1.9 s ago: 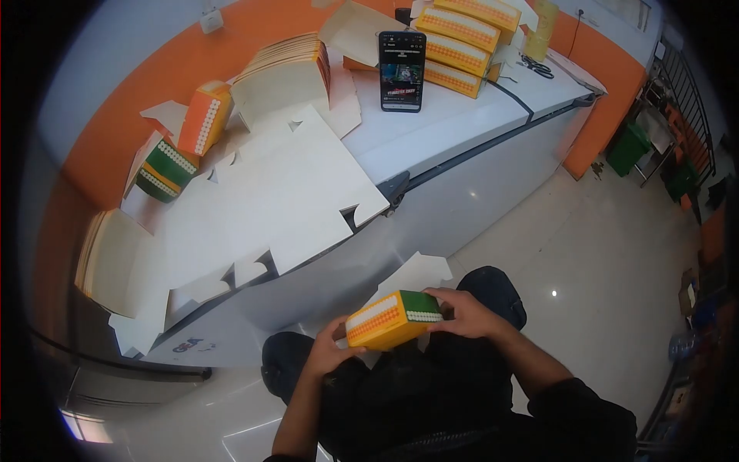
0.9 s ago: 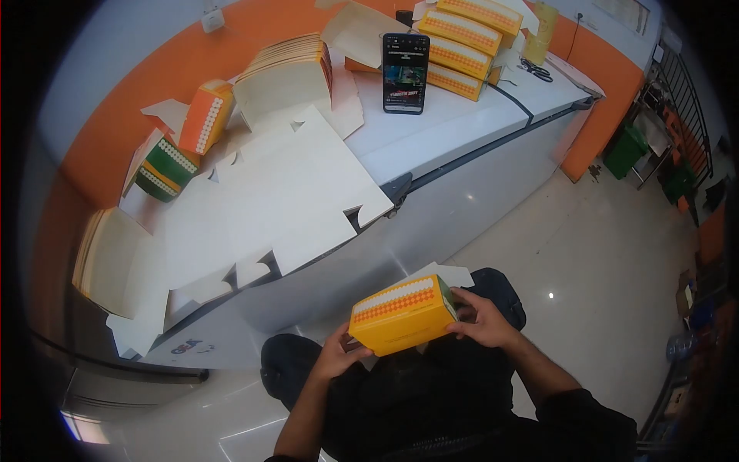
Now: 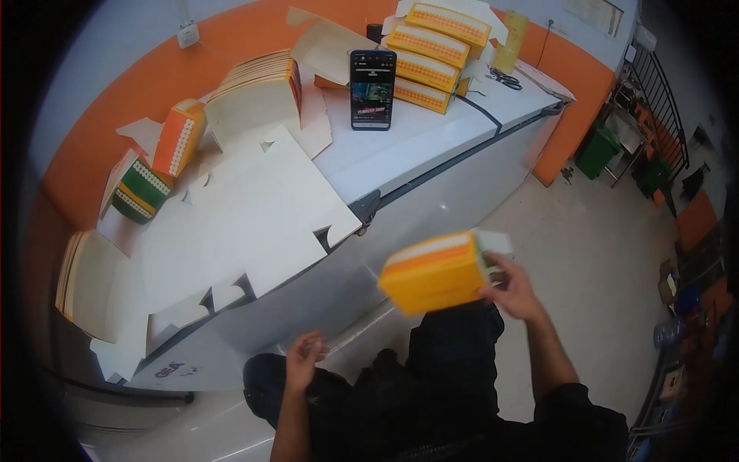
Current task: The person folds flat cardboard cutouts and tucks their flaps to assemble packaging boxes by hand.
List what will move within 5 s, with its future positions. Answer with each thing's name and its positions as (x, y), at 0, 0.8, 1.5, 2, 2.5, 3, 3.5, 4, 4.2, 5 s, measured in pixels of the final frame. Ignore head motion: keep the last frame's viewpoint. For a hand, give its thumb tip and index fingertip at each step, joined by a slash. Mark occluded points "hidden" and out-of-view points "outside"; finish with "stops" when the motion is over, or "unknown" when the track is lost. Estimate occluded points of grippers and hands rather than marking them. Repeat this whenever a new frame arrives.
yellow cardboard box with green end: (436, 274) (527, 186) (545, 211) (527, 204) (531, 204) (535, 211) (536, 211) (525, 206) (513, 203) (256, 203)
nested pair of yellow, green and orange boxes: (140, 191) (140, 191) (123, 175) (129, 178) (131, 160) (119, 151) (102, 145) (117, 138) (118, 135) hidden
left hand: (319, 343)/(316, 332) (246, 392)/(245, 352) (159, 187)/(120, 192) (118, 157)/(125, 181) (137, 165)/(132, 173) (120, 151)/(98, 150) (112, 174)/(115, 157) (126, 140)/(122, 147) (128, 128)/(123, 140) unknown
right hand: (478, 291)/(483, 253) (538, 250)/(556, 229) (557, 272)/(576, 252) (542, 265)/(569, 242) (543, 266)/(570, 242) (549, 272)/(575, 247) (550, 274)/(576, 247) (538, 271)/(568, 243) (527, 271)/(560, 241) (326, 283)/(331, 216)

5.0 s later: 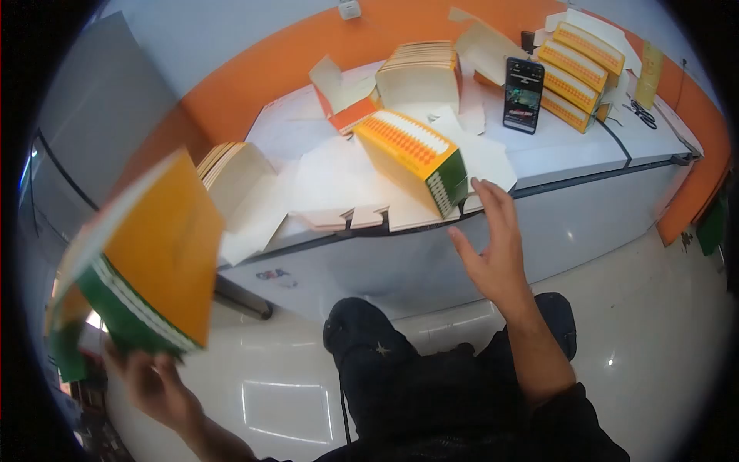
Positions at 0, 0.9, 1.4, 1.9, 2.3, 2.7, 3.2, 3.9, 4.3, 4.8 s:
nested pair of yellow, green and orange boxes: (144, 266) (309, 363) (301, 345) (316, 335) (320, 332) (326, 333) (336, 328) (341, 333) (348, 329) (348, 330)
left hand: (157, 351)/(158, 362) (297, 382)/(294, 368) (274, 356)/(259, 331) (302, 339)/(281, 318) (305, 342)/(298, 315) (308, 341)/(312, 318) (337, 344)/(326, 317) (347, 349)/(324, 313) (352, 347)/(333, 315) (355, 350)/(334, 313)
right hand: (455, 232)/(475, 180) (350, 389)/(321, 328) (338, 376)/(317, 319) (345, 369)/(322, 307) (346, 364)/(325, 304) (351, 363)/(331, 308) (340, 331)/(341, 291) (342, 319)/(342, 306) (351, 311)/(354, 302) (354, 309)/(358, 302)

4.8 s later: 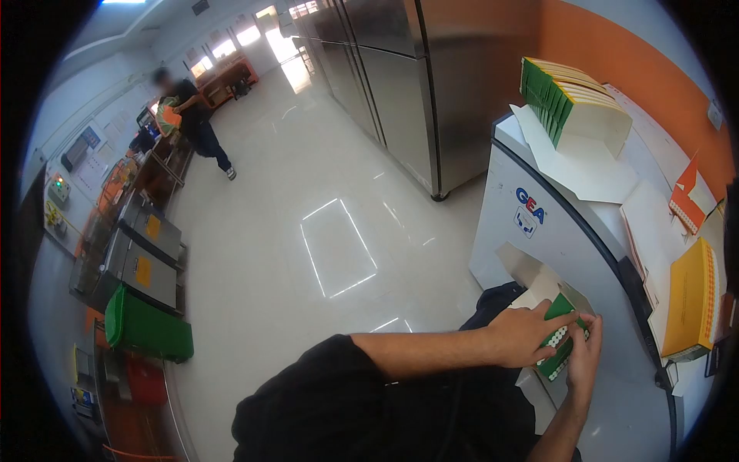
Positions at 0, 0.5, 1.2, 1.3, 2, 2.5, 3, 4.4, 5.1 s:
nested pair of yellow, green and orange boxes: (555, 331) (558, 339) (557, 342) (557, 343) (558, 345) (557, 347) (561, 349) (567, 332) (539, 342)
left hand: (547, 353)/(572, 313) (550, 358)/(575, 308) (551, 359)/(574, 312) (552, 360)/(575, 313) (554, 362)/(577, 318) (550, 362)/(578, 320) (551, 365)/(584, 324) (554, 357)/(577, 321) (544, 341)/(567, 353)
right hand: (574, 325)/(579, 323) (571, 328)/(581, 322) (573, 327)/(579, 324) (574, 326)/(580, 324) (573, 331)/(580, 325) (571, 336)/(582, 326) (577, 341)/(583, 330) (581, 318)/(579, 310) (563, 332)/(550, 333)

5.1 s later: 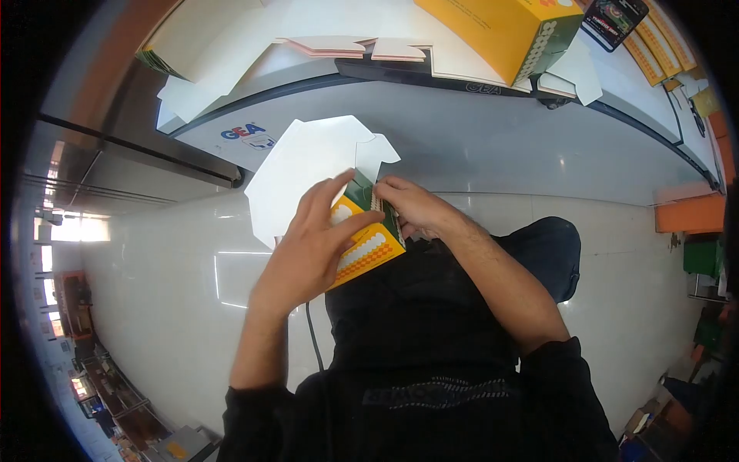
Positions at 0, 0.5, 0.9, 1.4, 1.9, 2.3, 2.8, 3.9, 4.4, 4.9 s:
nested pair of yellow, green and orange boxes: (352, 229) (356, 220) (305, 221) (283, 214) (305, 214) (313, 216) (320, 225) (320, 221) (326, 222) (333, 224)
left hand: (343, 233)/(378, 215) (326, 229)/(333, 191) (235, 260)/(240, 227) (291, 266)/(202, 206) (339, 252)/(285, 201) (342, 251)/(294, 211) (347, 259)/(306, 232) (348, 276)/(322, 221) unknown
right hand: (374, 186)/(370, 197) (385, 180)/(377, 180) (371, 196)/(344, 214) (363, 224)/(359, 224) (346, 224)/(345, 207) (350, 219)/(364, 215) (351, 230)/(370, 230) (340, 256)/(346, 249) unknown

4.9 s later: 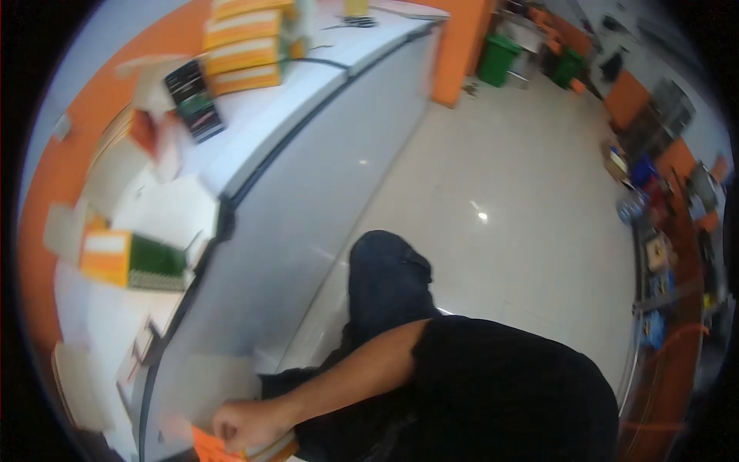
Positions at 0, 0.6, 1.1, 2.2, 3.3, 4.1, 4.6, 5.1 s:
yellow cardboard box with green end: (131, 259) (131, 259) (131, 259) (131, 259) (131, 259) (316, 178) (379, 279) (385, 282)
nested pair of yellow, green and orange boxes: (219, 445) (219, 439) (229, 436) (253, 441) (243, 441) (262, 379) (341, 303) (343, 302)
left hand: outside (265, 444)/(217, 450) (272, 438)/(228, 441) (214, 452)/(222, 434) (208, 452)/(212, 432) (219, 356)/(230, 338) (307, 270)/(328, 268) (312, 272)/(321, 268)
right hand: (228, 450)/(223, 442) (238, 429)/(240, 424) (238, 429)/(246, 425) (226, 430)/(213, 419) (144, 302)/(118, 249) (374, 239)/(367, 207) (408, 318)/(405, 310) (379, 246)/(371, 223)

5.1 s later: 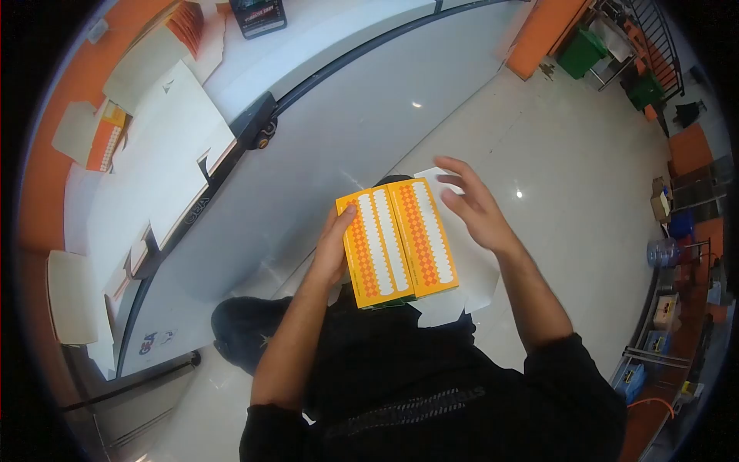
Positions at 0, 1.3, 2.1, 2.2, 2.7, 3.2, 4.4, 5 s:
nested pair of yellow, green and orange boxes: (374, 247) (388, 232) (388, 235) (390, 236) (393, 228) (397, 225) (399, 230) (395, 224)
left hand: (350, 205)/(360, 202) (420, 269)/(398, 221) (421, 275)/(400, 224) (424, 286)/(416, 238) (423, 293)/(433, 270) (425, 291)/(439, 273) (420, 294)/(429, 264) (422, 292)/(428, 268)
right hand: (438, 198)/(434, 169) (449, 302)/(449, 267) (436, 294)/(440, 271) (438, 293)/(443, 270) (440, 292)/(445, 270) (437, 290)/(445, 268) (437, 293)/(438, 275) (434, 286)/(433, 271)

